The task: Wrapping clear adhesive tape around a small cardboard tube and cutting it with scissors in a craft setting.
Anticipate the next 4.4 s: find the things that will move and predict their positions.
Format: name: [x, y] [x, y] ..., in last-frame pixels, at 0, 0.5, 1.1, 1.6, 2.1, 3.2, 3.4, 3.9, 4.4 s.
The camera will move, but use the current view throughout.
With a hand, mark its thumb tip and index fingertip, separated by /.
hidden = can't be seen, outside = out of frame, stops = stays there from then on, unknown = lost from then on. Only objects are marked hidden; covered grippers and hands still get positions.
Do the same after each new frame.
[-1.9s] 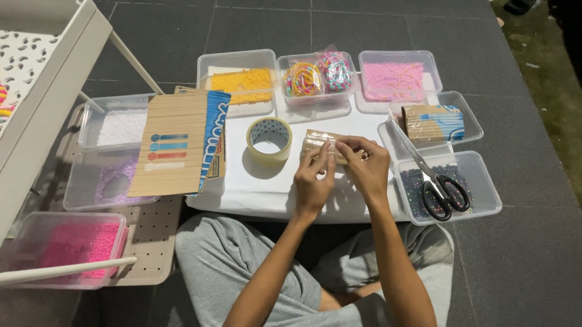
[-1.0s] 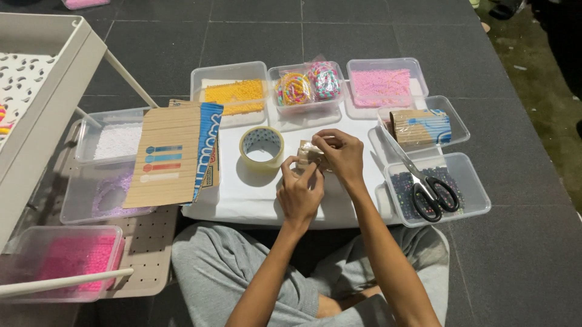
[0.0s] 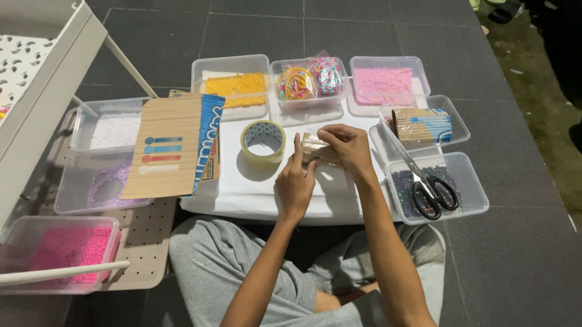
clear adhesive tape roll: [263, 144] [263, 144] [263, 144] [263, 144] [263, 144] [268, 142] [284, 128] [293, 141] [294, 146]
plain brown cardboard tube: [329, 150] [330, 151] [331, 153] [336, 153] [336, 154] [344, 146] [338, 143] stops
left hand: [316, 164]/[298, 135] [313, 166]/[308, 138] [314, 166]/[305, 144] [314, 156]/[309, 145] [314, 156]/[307, 152] [281, 164]/[279, 154] [288, 146]/[280, 140] [280, 136]/[267, 121] [289, 132]/[286, 136]
right hand: [319, 136]/[320, 131] [308, 138]/[315, 140] [312, 139]/[307, 135] [308, 144]/[310, 133] [314, 143]/[309, 141] [331, 138]/[322, 129] [302, 154]/[305, 139] [304, 169]/[302, 156] [299, 176]/[297, 163]

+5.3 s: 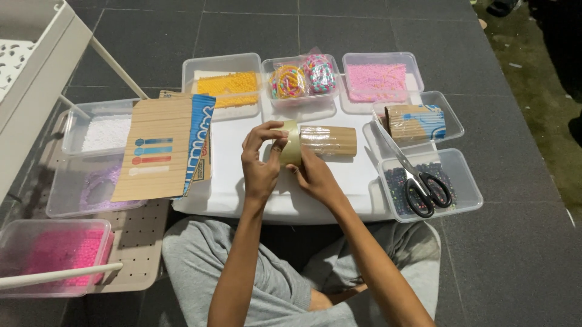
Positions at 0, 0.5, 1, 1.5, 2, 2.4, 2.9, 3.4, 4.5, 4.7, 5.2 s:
clear adhesive tape roll: [288, 144] [289, 144] [292, 142] [291, 141] [290, 143] [290, 143] [287, 143] [286, 144] [256, 139] stops
black-handled scissors: [413, 174] [413, 174] [413, 174] [413, 174] [418, 175] [421, 169] [362, 158] [339, 146] [415, 168] [414, 170] [413, 174]
left hand: [288, 138]/[287, 137] [287, 131]/[286, 130] [292, 134]/[290, 131] [293, 134]/[291, 130] [295, 137]/[293, 132] [296, 134]/[294, 132] [292, 135]/[290, 132] [296, 136]/[292, 133] [263, 165]/[273, 117] [287, 159]/[272, 114] [320, 154]/[315, 146]
right hand: [288, 168]/[292, 153] [290, 171]/[294, 161] [294, 174]/[295, 162] [322, 179]/[320, 163] [421, 203]/[432, 181] [430, 196]/[452, 158] [369, 200]/[376, 144] [352, 168]/[352, 134] [416, 193]/[432, 170] [414, 197]/[432, 174] [340, 161]/[344, 150]

